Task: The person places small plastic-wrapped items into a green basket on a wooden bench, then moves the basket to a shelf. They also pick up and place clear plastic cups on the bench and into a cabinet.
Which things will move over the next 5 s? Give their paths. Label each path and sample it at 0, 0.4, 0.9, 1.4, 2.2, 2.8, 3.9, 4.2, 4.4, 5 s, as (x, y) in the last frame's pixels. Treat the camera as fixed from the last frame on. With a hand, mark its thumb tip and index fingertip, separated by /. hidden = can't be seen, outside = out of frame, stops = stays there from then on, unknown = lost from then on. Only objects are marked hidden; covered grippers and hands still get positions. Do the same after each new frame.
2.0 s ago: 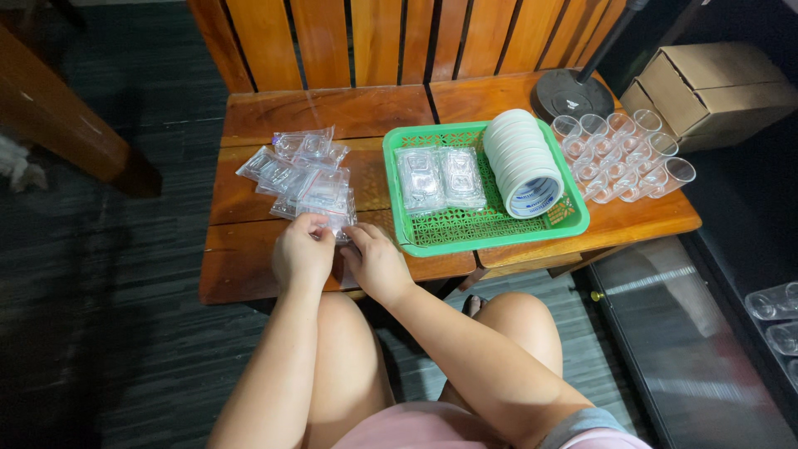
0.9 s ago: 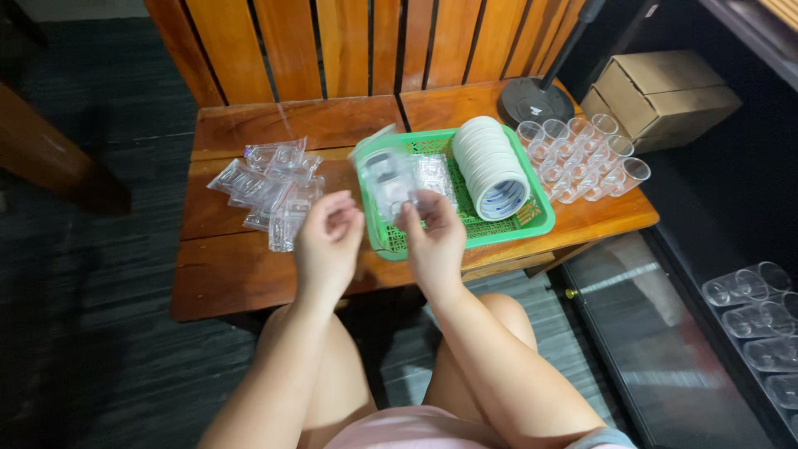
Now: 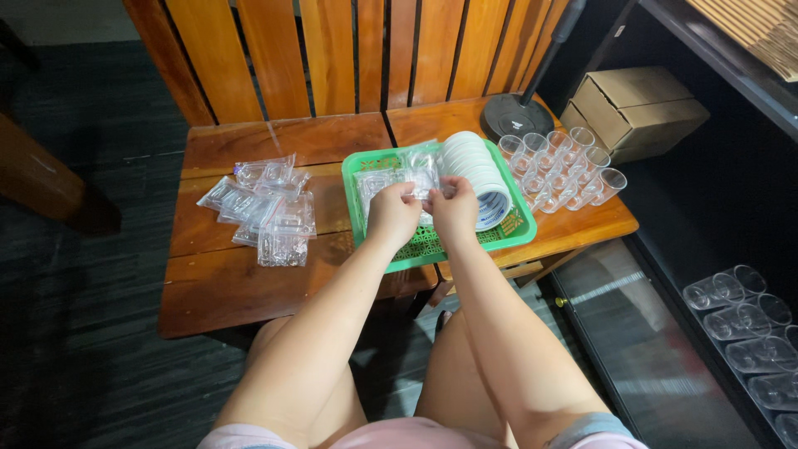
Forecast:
clear plastic-wrapped packet: (421, 172) (417, 182) (415, 183) (414, 192) (414, 192) (414, 192) (414, 192) hidden hidden hidden
clear plastic-wrapped packet: (283, 239) (283, 239) (283, 239) (285, 239) (288, 238) (289, 234) (342, 179) (410, 176) (419, 179) (420, 185)
left hand: (415, 200)/(414, 187) (419, 209)/(419, 202) (416, 213)/(414, 202) (319, 206)/(313, 189) (285, 241)/(273, 231) (291, 243)/(275, 229) (337, 209)/(322, 192) (402, 204)/(397, 186) (417, 207)/(409, 188) (418, 211)/(418, 203)
right hand: (436, 187)/(443, 179) (427, 201)/(423, 188) (426, 208)/(421, 190) (386, 206)/(384, 189) (298, 239)/(301, 220) (308, 229)/(303, 221) (357, 211)/(361, 205) (418, 203)/(419, 195) (432, 203)/(429, 195) (442, 202)/(432, 201)

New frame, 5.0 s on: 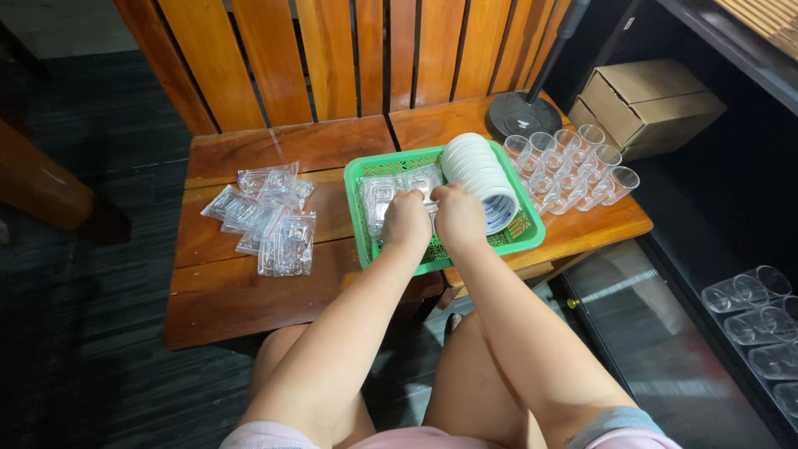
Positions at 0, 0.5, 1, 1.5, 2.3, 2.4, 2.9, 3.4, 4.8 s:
clear plastic-wrapped packet: (291, 243) (291, 243) (291, 243) (291, 243) (288, 243) (289, 243) (290, 243) (308, 236) (419, 182)
left hand: (420, 214)/(420, 205) (423, 211)/(424, 208) (315, 227)/(308, 212) (263, 258)/(258, 253) (278, 262)/(271, 257) (279, 263)/(273, 256) (281, 252)/(280, 243) (305, 253)/(305, 244) (426, 216)/(418, 197)
right hand: (444, 204)/(434, 202) (437, 210)/(428, 209) (362, 219)/(354, 212) (308, 276)/(299, 262) (306, 282)/(297, 260) (307, 282)/(297, 260) (297, 272)/(296, 257) (312, 268)/(316, 253) (437, 202)/(438, 184)

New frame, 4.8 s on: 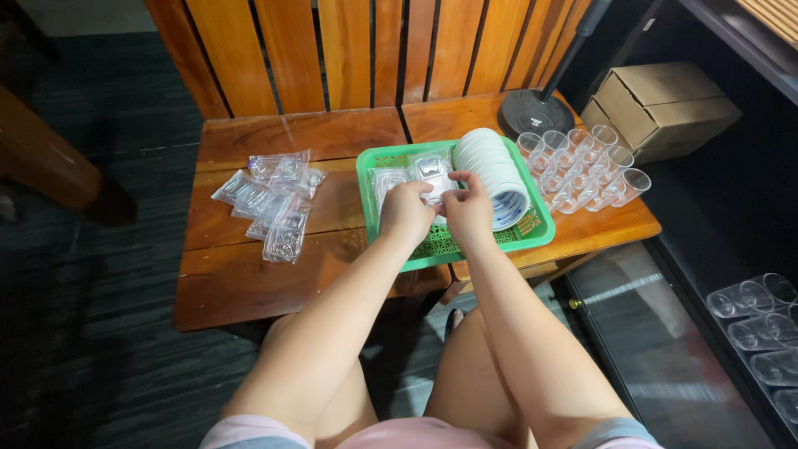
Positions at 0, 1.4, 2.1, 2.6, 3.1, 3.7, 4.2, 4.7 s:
clear plastic-wrapped packet: (287, 232) (287, 232) (283, 233) (289, 240) (312, 227) (434, 232) (434, 238) (434, 241)
left hand: (438, 208)/(430, 190) (344, 222)/(337, 211) (278, 264)/(261, 262) (276, 264)/(266, 255) (294, 247)/(288, 243) (408, 229)/(399, 223) (406, 231)/(404, 229) (407, 235)/(408, 235)
right hand: (449, 195)/(451, 177) (397, 191)/(391, 181) (305, 212)/(298, 200) (310, 219)/(307, 216) (341, 206)/(333, 201) (460, 236)/(453, 227) (454, 236)/(449, 233) (456, 231)/(445, 230)

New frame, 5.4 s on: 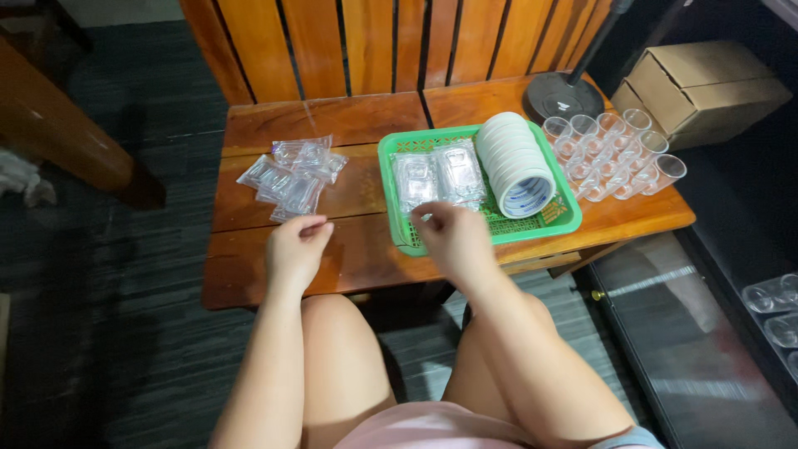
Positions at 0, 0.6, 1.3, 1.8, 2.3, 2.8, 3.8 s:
clear plastic-wrapped packet: (262, 173) (262, 173) (260, 176) (280, 197) (304, 215) (414, 196) (456, 223)
left hand: (332, 227)/(324, 221) (293, 227)/(288, 224) (278, 197)/(278, 184) (282, 211)/(283, 202) (306, 217)/(299, 207) (390, 197)/(383, 179) (425, 218)/(428, 221)
right hand: (418, 222)/(416, 217) (326, 265)/(326, 256) (311, 222)/(314, 209) (309, 216)/(293, 188) (320, 219)/(314, 208) (437, 192)/(445, 177) (477, 221)/(475, 211)

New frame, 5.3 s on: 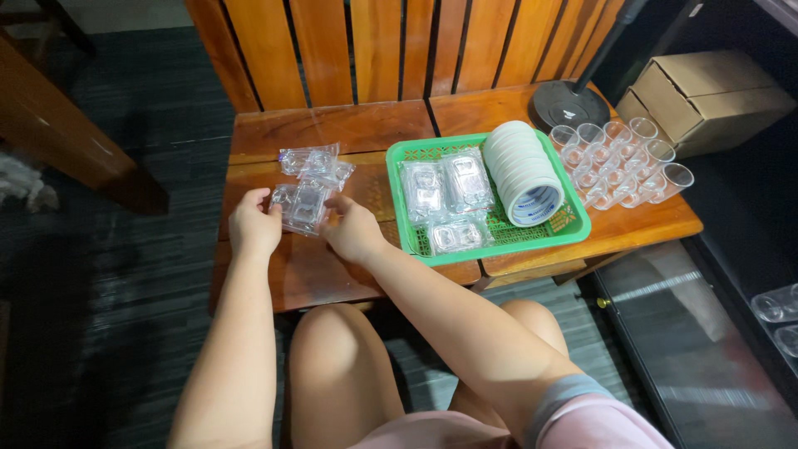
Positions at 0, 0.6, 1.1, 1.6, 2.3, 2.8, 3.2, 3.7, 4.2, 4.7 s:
clear plastic-wrapped packet: (295, 201) (303, 202) (317, 186) (422, 192) (470, 222) (472, 233) (475, 233) (463, 240) stops
left hand: (277, 210)/(268, 194) (287, 202)/(283, 190) (297, 191)/(286, 174) (393, 195)/(386, 177) (437, 222)/(440, 218) (438, 235)/(439, 233) (437, 231)/(441, 237) (380, 221)/(380, 214) (314, 234)/(304, 219) (320, 236)/(315, 227)
right hand: (319, 225)/(325, 203) (322, 214)/(323, 202) (340, 192)/(343, 182) (440, 200)/(446, 187) (484, 216)/(485, 209) (483, 230)/(475, 219) (482, 230)/(475, 220) (450, 214)/(447, 205) (369, 243)/(364, 237) (341, 247)/(339, 232)

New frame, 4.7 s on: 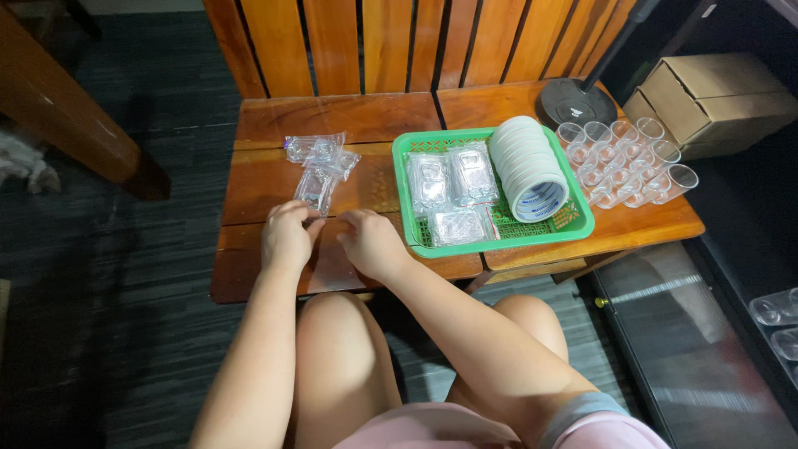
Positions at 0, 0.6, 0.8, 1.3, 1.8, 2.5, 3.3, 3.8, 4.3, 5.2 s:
clear plastic-wrapped packet: (315, 191) (318, 236) (319, 243) (319, 247) (387, 208) (470, 223) (472, 223) (458, 225) stops
clear plastic-wrapped packet: (319, 151) (319, 151) (319, 151) (319, 151) (319, 151) (319, 151) (319, 151) (319, 151) (322, 151) (343, 189)
left hand: (321, 225)/(317, 215) (315, 275)/(303, 244) (317, 276)/(305, 242) (321, 280)/(304, 251) (370, 220)/(363, 209) (445, 216)/(440, 193) (436, 219)/(439, 223) (390, 192)/(389, 181) (358, 180)/(349, 173) (332, 222)/(336, 225)
right hand: (342, 235)/(340, 220) (345, 234)/(326, 215) (343, 238)/(326, 221) (343, 235)/(325, 229) (408, 205)/(405, 194) (489, 213)/(492, 202) (487, 221)/(490, 208) (470, 210)/(474, 198) (464, 208)/(464, 201) (363, 264)/(359, 250)

